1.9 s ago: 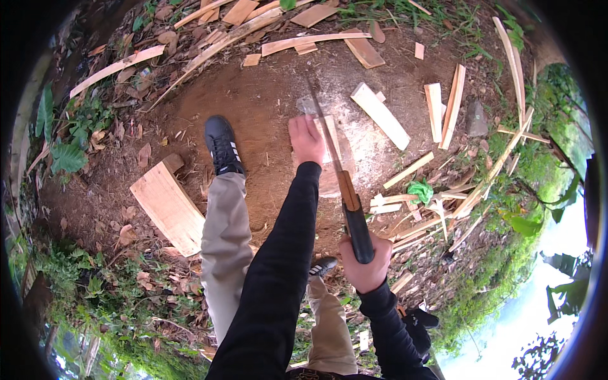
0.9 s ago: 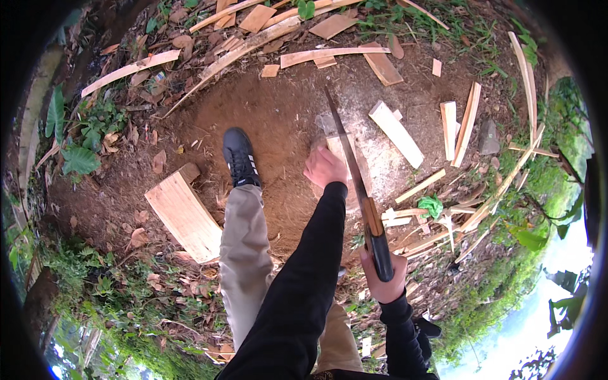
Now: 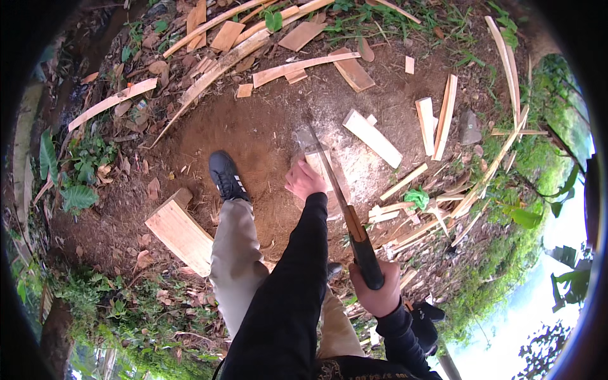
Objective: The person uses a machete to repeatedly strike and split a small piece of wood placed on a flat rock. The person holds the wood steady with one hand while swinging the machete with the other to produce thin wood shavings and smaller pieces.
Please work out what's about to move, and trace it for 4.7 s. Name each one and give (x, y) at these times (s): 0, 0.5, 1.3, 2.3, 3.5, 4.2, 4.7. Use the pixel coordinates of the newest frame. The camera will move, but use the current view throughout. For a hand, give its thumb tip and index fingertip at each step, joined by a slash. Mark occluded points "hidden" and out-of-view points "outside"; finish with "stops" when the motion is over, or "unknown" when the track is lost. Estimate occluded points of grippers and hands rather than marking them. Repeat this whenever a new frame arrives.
hand saw with black and orange handle: (344, 204) (344, 216) (344, 224) (356, 227) (343, 206) (352, 225) (331, 188)
right hand: (352, 269)/(361, 277) (359, 278)/(362, 279) (359, 279)/(362, 279) (373, 278)/(375, 279) (364, 253)/(369, 259) (364, 276)/(371, 282) (359, 261)/(367, 267)

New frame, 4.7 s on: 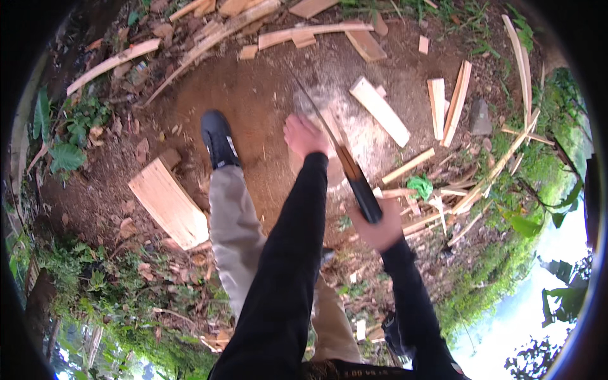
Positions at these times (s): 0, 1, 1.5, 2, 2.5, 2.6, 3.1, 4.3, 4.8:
hand saw with black and orange handle: (337, 146) (356, 188) (330, 135) (357, 193) (355, 191) (338, 132) (339, 153) (345, 186) (376, 224)
right hand: (363, 236)/(372, 244) (365, 250)/(372, 254) (353, 211)/(366, 209) (372, 259)/(380, 266) (365, 258)/(373, 262) (349, 213)/(362, 216) (355, 226)/(359, 226) (354, 254)/(366, 263) (377, 285)/(379, 282)

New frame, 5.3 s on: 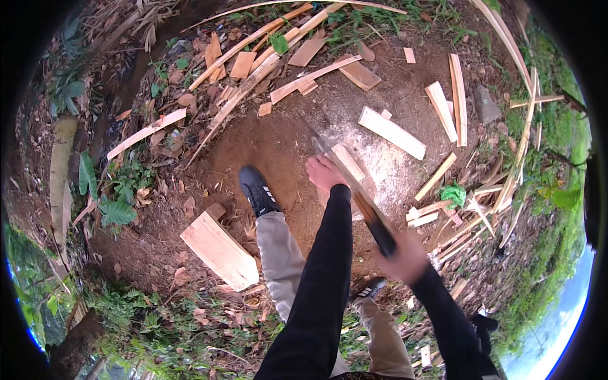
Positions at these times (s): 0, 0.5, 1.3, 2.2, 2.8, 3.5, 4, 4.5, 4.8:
hand saw with black and orange handle: (353, 185) (368, 209) (372, 199) (352, 168) (378, 203) (361, 168) (359, 174) (359, 187) (357, 183)
small pale wood block: (345, 165) (347, 165) (350, 168) (352, 167) (348, 164) (355, 171) (356, 170) (349, 171) (351, 173)
left hand: (322, 153)/(322, 156) (322, 155)/(323, 160) (328, 157)/(327, 160) (335, 158)/(333, 160) (322, 152)/(322, 154) (338, 154)/(332, 150) (340, 151)/(337, 152) (330, 159)/(330, 160) (330, 164)/(329, 162)
right hand: (381, 253)/(384, 238) (384, 297)/(393, 271) (402, 274)/(416, 280) (391, 237)/(405, 241) (411, 274)/(422, 275) (389, 215)/(401, 214) (384, 230)/(394, 228) (386, 246)/(396, 250) (387, 243)/(401, 250)

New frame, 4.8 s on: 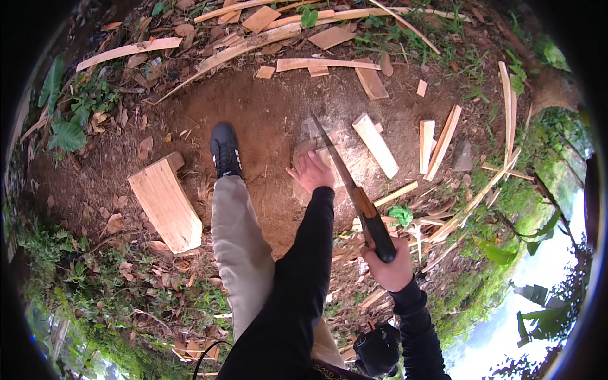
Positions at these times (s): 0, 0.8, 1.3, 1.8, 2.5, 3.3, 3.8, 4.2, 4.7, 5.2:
hand saw with black and orange handle: (351, 188) (362, 201) (346, 162) (371, 200) (360, 228) (350, 203) (357, 218) (359, 222) (367, 230) (351, 202)
left hand: (313, 154)/(310, 150) (318, 156)/(315, 156) (316, 155)/(313, 155) (314, 149)/(310, 148) (316, 148)/(312, 142) (317, 149)/(314, 142) (314, 149)/(310, 146) (309, 146)/(309, 143) stops
right hand: (364, 249)/(374, 258) (378, 279)/(394, 288) (369, 226)/(381, 234) (390, 270)/(400, 274) (366, 277)/(370, 279) (359, 256)/(365, 259) (364, 271)/(368, 273) (362, 271)/(370, 275) (371, 281)/(377, 287) (359, 270)/(366, 268)

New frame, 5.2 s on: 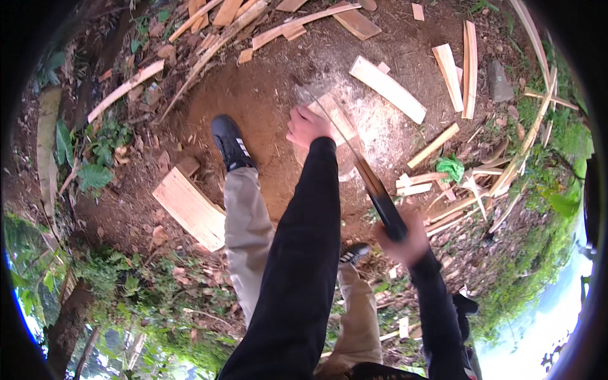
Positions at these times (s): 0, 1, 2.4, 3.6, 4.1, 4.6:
hand saw with black and orange handle: (358, 160) (350, 162) (394, 212) (386, 193) (343, 127) (387, 196)
right hand: (383, 246)/(392, 243) (367, 235)/(378, 219) (411, 280)/(416, 281) (402, 267)/(408, 263) (384, 238)/(396, 243) (416, 289)/(422, 295)

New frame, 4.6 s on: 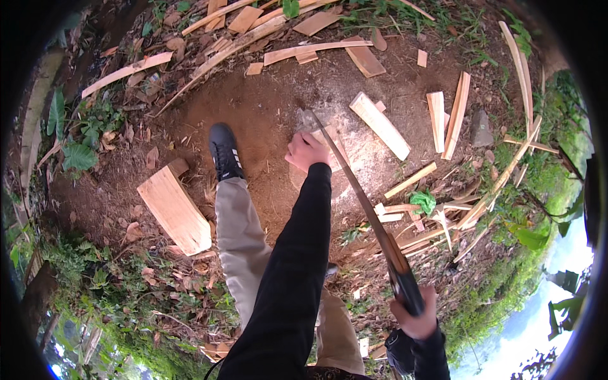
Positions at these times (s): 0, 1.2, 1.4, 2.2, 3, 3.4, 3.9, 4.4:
hand saw with black and orange handle: (374, 221) (375, 221) (349, 173) (398, 235) hidden hidden hidden (359, 298)
left hand: (305, 133)/(307, 136) (311, 129)/(312, 132) (304, 123)/(305, 127) (298, 132)/(299, 131) (200, 342)/(210, 330) (200, 328)/(209, 318) (244, 307)/(232, 299) (332, 175)/(309, 133)
right hand: (394, 302)/(399, 307) (380, 280)/(387, 276) (371, 240)/(382, 243) (386, 307)/(391, 315) (374, 335)/(377, 333) (374, 298)/(377, 297) (368, 317)/(374, 315) (345, 326)/(347, 330)

